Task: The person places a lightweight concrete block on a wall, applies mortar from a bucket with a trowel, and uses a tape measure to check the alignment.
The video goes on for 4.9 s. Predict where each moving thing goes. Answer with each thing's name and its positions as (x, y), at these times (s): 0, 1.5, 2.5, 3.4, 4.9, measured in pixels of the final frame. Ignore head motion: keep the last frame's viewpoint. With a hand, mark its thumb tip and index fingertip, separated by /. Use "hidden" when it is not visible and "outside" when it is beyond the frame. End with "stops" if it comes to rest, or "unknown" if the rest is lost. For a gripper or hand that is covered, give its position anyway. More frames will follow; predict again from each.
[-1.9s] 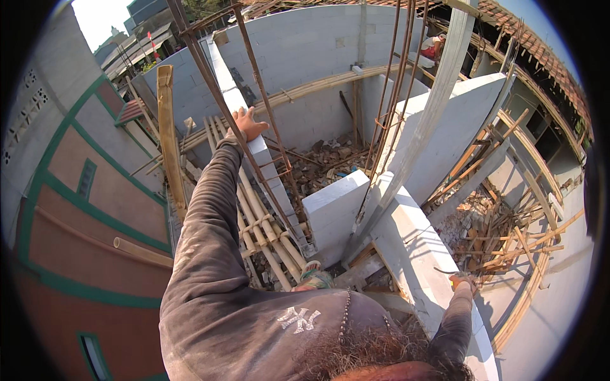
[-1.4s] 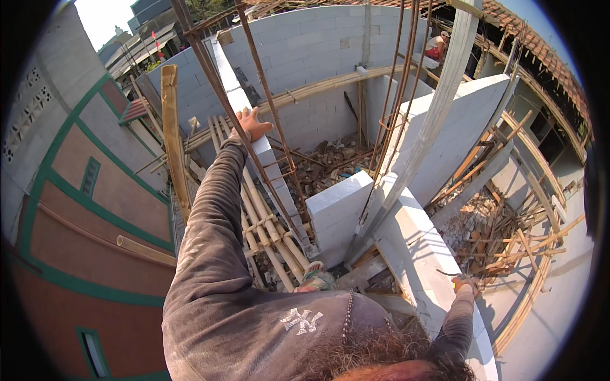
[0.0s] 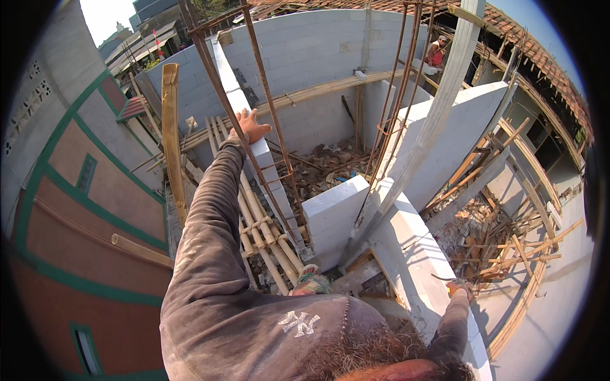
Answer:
yellow and black tape measure: (459, 284) (460, 286) (405, 238) hidden (448, 277)
left hand: (267, 129)/(252, 109) (345, 229)/(346, 192) (291, 265)/(293, 263) (393, 241)/(416, 227) (258, 296)/(260, 292)
right hand: (447, 285)/(469, 281) (447, 286)/(462, 281) (395, 252)/(414, 228) unknown

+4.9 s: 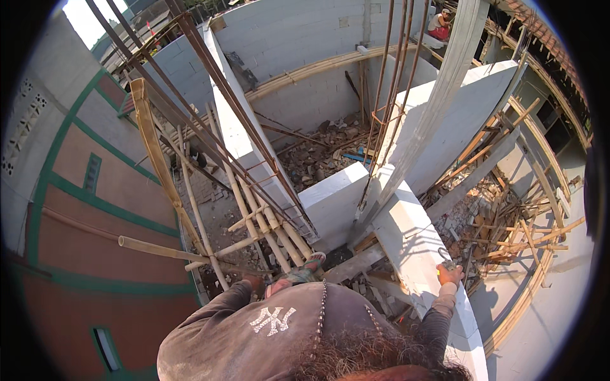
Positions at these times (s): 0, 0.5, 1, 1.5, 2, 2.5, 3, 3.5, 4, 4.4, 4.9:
yellow and black tape measure: (448, 270) (446, 259) (446, 261) (445, 243) (441, 239) (434, 234) (442, 239) (435, 239) (430, 240) (435, 237) (438, 239)
left hand: (259, 284)/(262, 279) (263, 268)/(267, 264) (267, 263)/(269, 260) (265, 255)/(268, 254) (261, 258)/(262, 256) (260, 249)/(262, 248) (262, 259)/(264, 256) (267, 267)/(269, 264) (260, 275)/(262, 273) (264, 269)/(265, 266) unknown
right hand: (439, 267)/(459, 266) (437, 257)/(458, 261) (434, 259)/(456, 261) (458, 244)/(453, 241) (427, 240)/(442, 234) (429, 237)/(449, 237) (429, 237)/(452, 236) (423, 247)/(445, 235) (422, 245)/(445, 233) (422, 246)/(444, 232) (436, 256)/(435, 227)

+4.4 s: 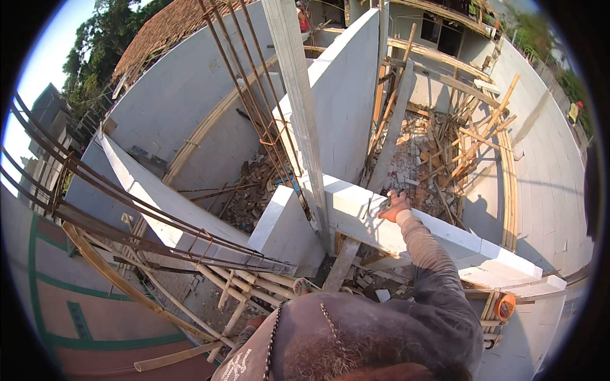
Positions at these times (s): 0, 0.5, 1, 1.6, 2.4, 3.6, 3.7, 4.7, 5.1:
white lightweight concrete block: (276, 221) (276, 221) (276, 221) (276, 221) (281, 216) (361, 212) (370, 214) (464, 229) (463, 228)
right hand: (383, 217)/(395, 193) (402, 216)/(384, 194) (395, 217)/(384, 193) (389, 215)/(387, 191) (365, 352)/(369, 348) (348, 344)/(348, 344) (347, 345)/(347, 344) (371, 346)/(368, 351) (356, 350)/(352, 357)

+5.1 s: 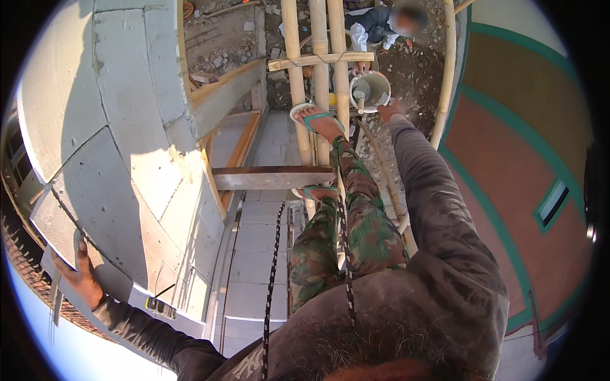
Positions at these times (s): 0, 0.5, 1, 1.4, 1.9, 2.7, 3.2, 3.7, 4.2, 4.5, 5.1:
white lightweight concrete block: (76, 238) (66, 260) (74, 230) (81, 233) stops
mortar bucket: (370, 91) (385, 99) (389, 113) (371, 106) (236, 200) (254, 309) (251, 309) (270, 318) (284, 287) (277, 290) (255, 336)
trowel with pale handle: (361, 97) (372, 104) (372, 114) (356, 127) (257, 206) (264, 302) (247, 299) (256, 309) (270, 279) (252, 277) (248, 308)
left hand: (76, 244)/(56, 240) (75, 263)/(57, 257) (87, 240)/(58, 237) (105, 254)/(64, 266) (271, 246)/(228, 233) (269, 313)/(276, 309) (273, 316)/(277, 312) (293, 324)/(291, 321) (305, 295)/(301, 290) (306, 286)/(302, 285) (283, 344)/(277, 344)
right hand: (377, 106)/(391, 101) (389, 106)/(391, 99) (403, 119)/(402, 117) (389, 114)/(389, 111) (255, 230)/(257, 214) (244, 333)/(243, 331) (252, 323)/(236, 320) (164, 347)/(152, 342) (271, 361)/(266, 354) (332, 370)/(342, 363) (247, 323)/(238, 322)

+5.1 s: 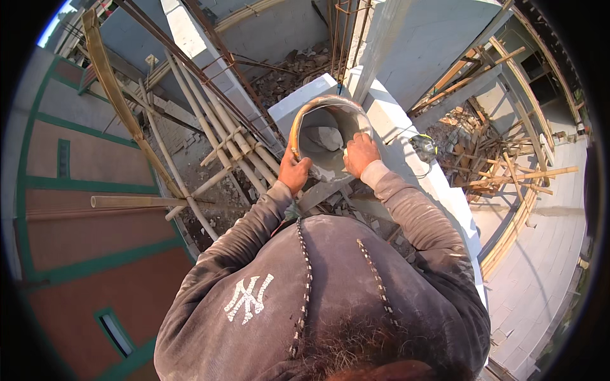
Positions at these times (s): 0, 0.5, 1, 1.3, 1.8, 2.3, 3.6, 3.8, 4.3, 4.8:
mortar bucket: (331, 136) (332, 113) (325, 117) (317, 113) (304, 138) (295, 162) (289, 167) (290, 168) (289, 166) (281, 168)
trowel with pale handle: (337, 144) (336, 132) (333, 145) (330, 137) (329, 138) (307, 101) (324, 101) (325, 106) (337, 95) (335, 127)
left hand: (309, 159)/(301, 132) (311, 142)/(298, 110) (297, 142)/(293, 106) (294, 136)/(286, 109) (284, 156)/(280, 141) (276, 176)/(274, 163) (271, 179)/(271, 168) (271, 179)/(271, 167) (268, 176)/(270, 165) (262, 179)/(262, 169)
right hand: (348, 157)/(353, 148) (345, 157)/(349, 144) (334, 141)/(334, 149) (335, 143)/(332, 150) (343, 138)/(343, 146) (320, 109)/(318, 102) (340, 111)/(336, 104) (330, 118)/(335, 115) (334, 114)/(339, 110) (330, 148)/(336, 141)

